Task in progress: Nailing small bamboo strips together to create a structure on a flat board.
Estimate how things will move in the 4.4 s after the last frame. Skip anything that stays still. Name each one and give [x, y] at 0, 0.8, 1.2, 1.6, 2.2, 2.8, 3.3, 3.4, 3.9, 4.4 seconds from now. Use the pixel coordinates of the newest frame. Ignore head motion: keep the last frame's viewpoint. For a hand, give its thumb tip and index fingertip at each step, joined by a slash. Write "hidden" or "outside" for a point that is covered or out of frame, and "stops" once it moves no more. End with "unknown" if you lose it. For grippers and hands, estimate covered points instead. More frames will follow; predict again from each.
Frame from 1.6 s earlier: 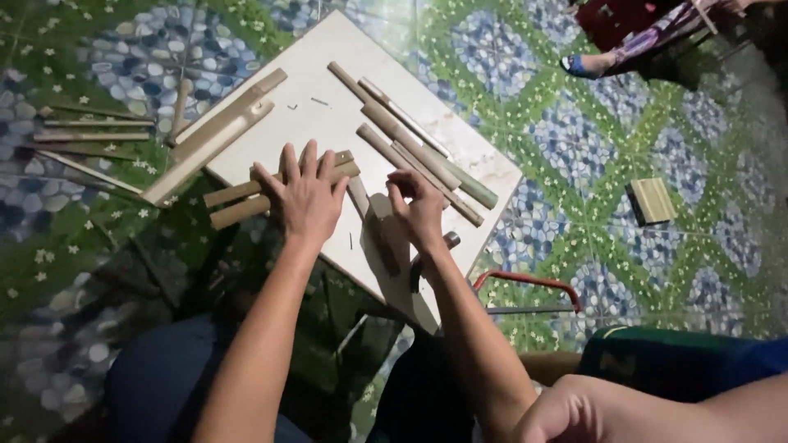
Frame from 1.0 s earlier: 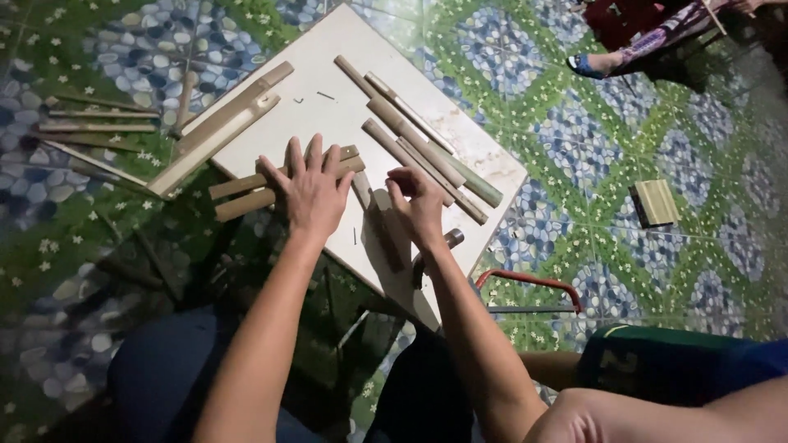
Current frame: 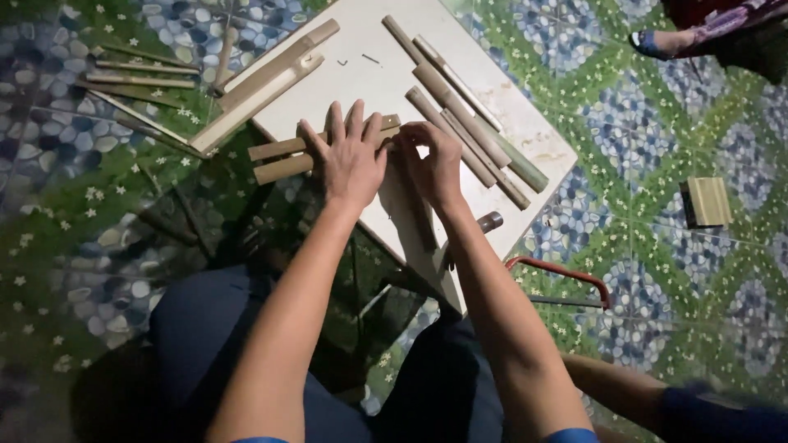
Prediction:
claw hammer with yellow and black handle: [485, 226] [485, 226] [485, 226] [485, 226] [485, 226] [485, 226] [485, 226] [485, 226] [489, 278] [488, 231]
left hand: [387, 149]/[378, 119] [384, 152]/[379, 112] [384, 150]/[379, 112] [391, 153]/[389, 107] [389, 133]/[397, 125] [391, 140]/[398, 139] [400, 135]/[400, 137] [401, 132]/[399, 135] [395, 132]/[398, 143] [400, 137]/[398, 141]
right hand: [403, 135]/[400, 130] [397, 136]/[395, 129] [397, 135]/[396, 136] [398, 136]/[398, 134] [400, 139]/[396, 132] [399, 139]/[390, 134] [474, 217]/[482, 191] [487, 258]/[499, 238] [491, 310]/[502, 296] [490, 274]/[474, 266]

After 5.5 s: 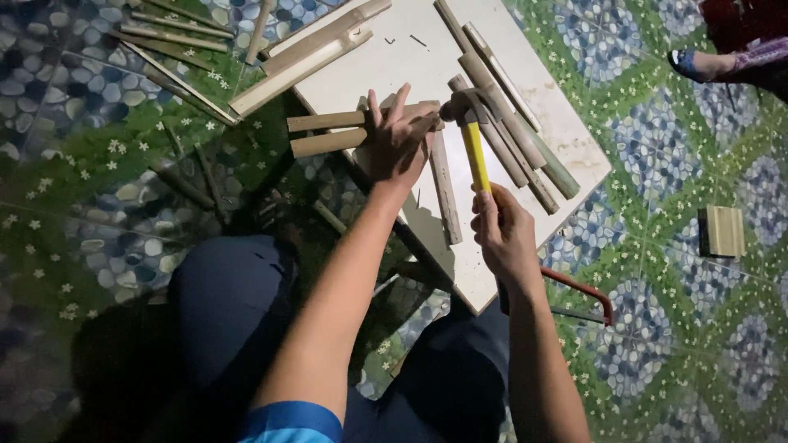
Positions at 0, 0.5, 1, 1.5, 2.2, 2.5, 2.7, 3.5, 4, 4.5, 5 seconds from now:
claw hammer with yellow and black handle: [477, 160] [472, 161] [467, 158] [477, 174] [503, 243] [522, 281] [533, 275] [481, 140] [501, 160] stops
L-shaped assembly of bamboo strips: [366, 128] [364, 128] [361, 126] [362, 127] [389, 179] [395, 185] [396, 184] [397, 183] [398, 183] [428, 239] [432, 242]
left hand: [432, 124]/[435, 123] [426, 125]/[439, 103] [427, 119]/[445, 104] [442, 121]/[441, 130] [460, 169]/[458, 178] [470, 178]/[467, 183] [470, 178]/[468, 182] [478, 175]/[476, 177] [486, 177]/[484, 176] [515, 239]/[510, 239] [508, 248]/[507, 247]
right hand: [483, 195]/[469, 192] [478, 195]/[466, 192] [474, 195]/[462, 190] [466, 203]/[467, 192] [476, 276]/[486, 269] [489, 302]/[499, 288] [506, 289]/[515, 278] [482, 168]/[492, 147] [464, 205]/[483, 177] [494, 270]/[513, 239] [676, 310]/[732, 320]

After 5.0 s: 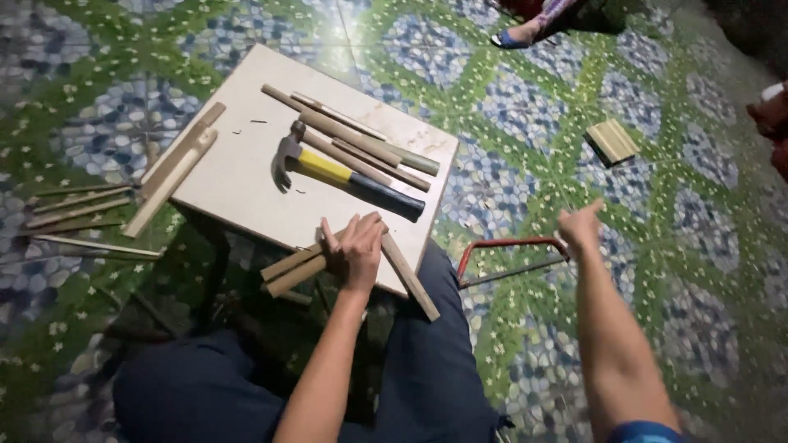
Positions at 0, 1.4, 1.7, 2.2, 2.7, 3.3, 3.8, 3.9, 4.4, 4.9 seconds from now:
left hand: [383, 230]/[383, 230] [371, 233]/[368, 236] [365, 237]/[363, 233] [379, 222]/[385, 220] [376, 228]/[384, 224] [386, 226]/[387, 225] [379, 226]/[385, 222] stops
right hand: [554, 214]/[593, 200] [280, 175]/[278, 167] [281, 158]/[277, 157] [356, 297]/[348, 299] unknown

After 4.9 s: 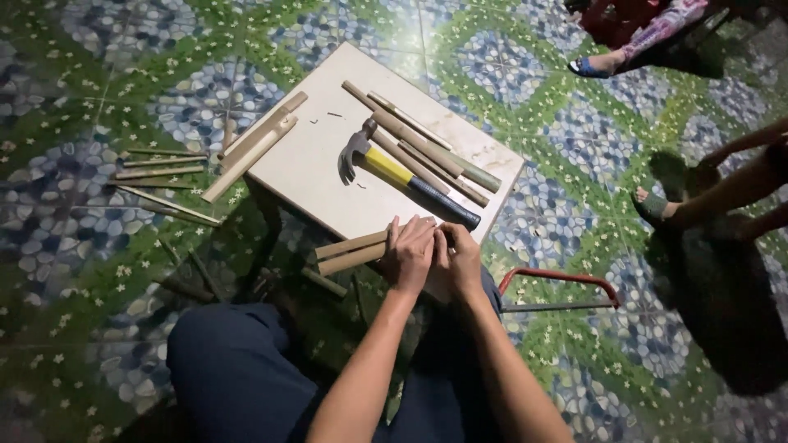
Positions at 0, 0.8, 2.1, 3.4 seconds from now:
claw hammer with yellow and black handle: [396, 174] [396, 174] [392, 170] [469, 264]
left hand: [434, 234]/[436, 226] [423, 238]/[429, 237] [414, 242]/[422, 252] [418, 244]/[435, 232]
right hand: [437, 232]/[438, 228] [431, 201]/[438, 194] [408, 192]/[415, 176] [481, 299]/[484, 277]

